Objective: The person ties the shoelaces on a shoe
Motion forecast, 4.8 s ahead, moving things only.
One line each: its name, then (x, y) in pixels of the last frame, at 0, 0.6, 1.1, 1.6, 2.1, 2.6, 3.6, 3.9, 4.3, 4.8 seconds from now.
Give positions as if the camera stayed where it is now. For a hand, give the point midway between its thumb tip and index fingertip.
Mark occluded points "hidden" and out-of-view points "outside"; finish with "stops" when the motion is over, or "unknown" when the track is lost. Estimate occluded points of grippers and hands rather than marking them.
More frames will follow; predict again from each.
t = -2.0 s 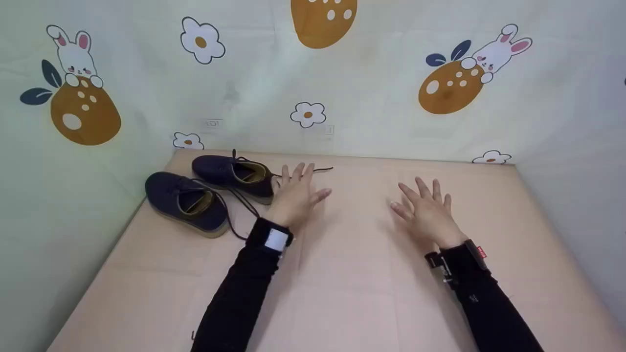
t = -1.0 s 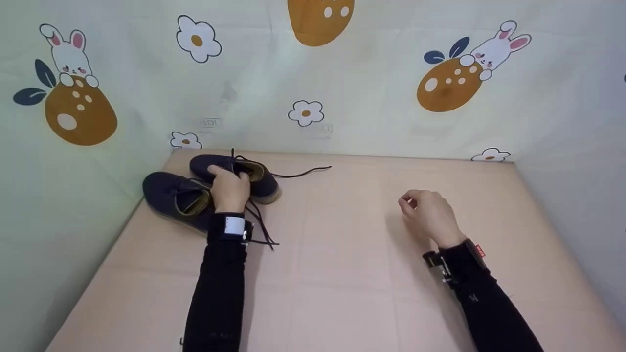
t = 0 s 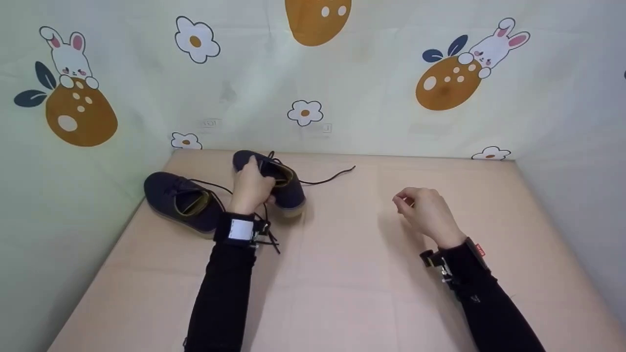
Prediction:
navy shoe with yellow lining: (271, 181) (362, 208) (365, 223) stops
dark shoelace: (272, 160) (367, 190) (369, 204) (366, 208) (366, 203) (367, 206) (367, 205) (370, 204) (386, 207) (382, 207)
left hand: (256, 169) (345, 197) (351, 214) (353, 218) (344, 218) (333, 206) (332, 164) (395, 156) (378, 178) (332, 193)
right hand: (391, 204) (377, 203) (387, 227) (396, 220) (399, 201) (423, 201) (444, 203) (446, 205) (447, 211) (443, 214)

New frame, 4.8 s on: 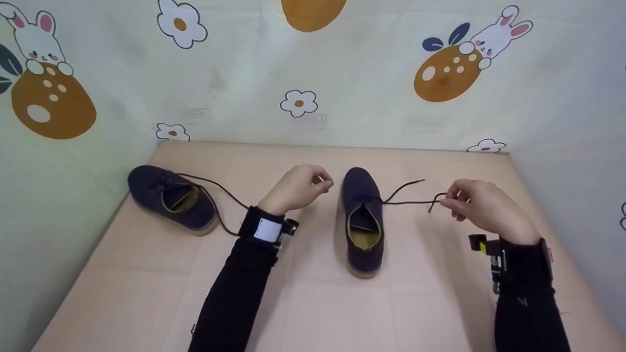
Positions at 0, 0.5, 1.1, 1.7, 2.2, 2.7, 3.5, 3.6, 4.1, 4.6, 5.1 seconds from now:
dark shoelace: (379, 202) (363, 196) (363, 196) (367, 196) (368, 197) (368, 198) (370, 194) (370, 194) (363, 195) stops
left hand: (328, 187) (325, 187) (353, 194) (351, 194) (357, 197) (351, 197) (352, 197) (352, 197) (350, 194) stops
right hand: (442, 209) (358, 159) (376, 200) (417, 189) (431, 181) (456, 187) (406, 192) (395, 191) (367, 198) (366, 195) (369, 199)

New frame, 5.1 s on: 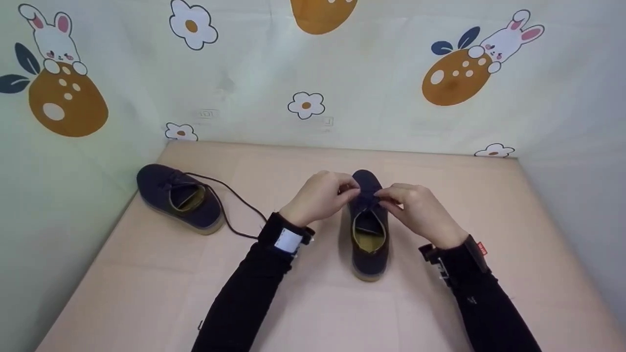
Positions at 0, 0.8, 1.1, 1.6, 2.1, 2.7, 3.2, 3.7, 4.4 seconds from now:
left hand: (355, 195) (350, 194) (344, 193) (351, 201) (345, 196) (322, 211) (310, 206) (321, 163) (350, 202)
right hand: (375, 202) (406, 193) (438, 193) (380, 211) (403, 205) (423, 220) (424, 215) (423, 216) (414, 208)

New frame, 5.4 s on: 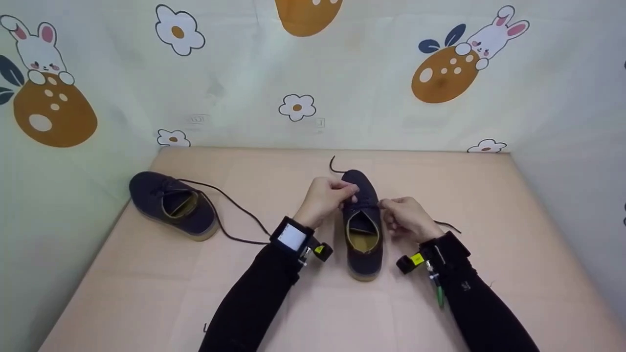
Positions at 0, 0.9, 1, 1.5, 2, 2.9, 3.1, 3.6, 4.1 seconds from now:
dark shoelace: (365, 204) (362, 195) (355, 190) (350, 189) (352, 194) (353, 206) (352, 206) (353, 206) (357, 203)
left hand: (354, 191) (351, 196) (350, 198) (348, 200) (344, 194) (333, 223) (326, 225) (330, 196) (339, 194)
right hand: (378, 213) (361, 163) (342, 165) (335, 180) (353, 196) (363, 197) stops

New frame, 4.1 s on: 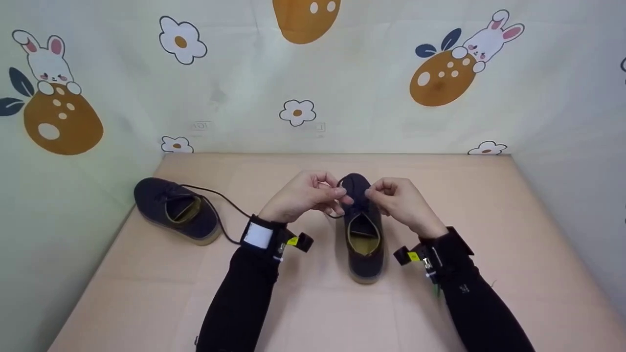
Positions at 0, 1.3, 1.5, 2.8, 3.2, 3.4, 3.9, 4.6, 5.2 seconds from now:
dark shoelace: (357, 205) (369, 206) (370, 207) (360, 205) (357, 206) (355, 209) (357, 209) (361, 210) (361, 212)
left hand: (339, 197) (358, 207) (364, 216) (357, 203) (351, 202) (350, 203) (350, 204) (348, 210) (345, 217)
right hand: (363, 198) (366, 194) (366, 193) (355, 207) (357, 212) (353, 219) (358, 217) (366, 218) (373, 220)

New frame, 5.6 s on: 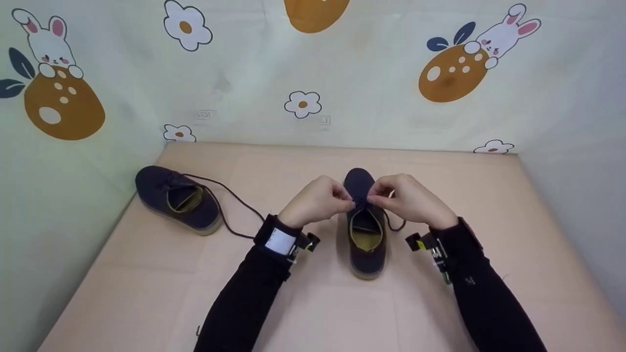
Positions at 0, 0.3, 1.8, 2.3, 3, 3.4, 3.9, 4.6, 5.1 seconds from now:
left hand: (349, 210) (347, 210) (346, 204) (347, 207) (350, 210) (351, 210) (355, 213) (357, 199) (357, 206)

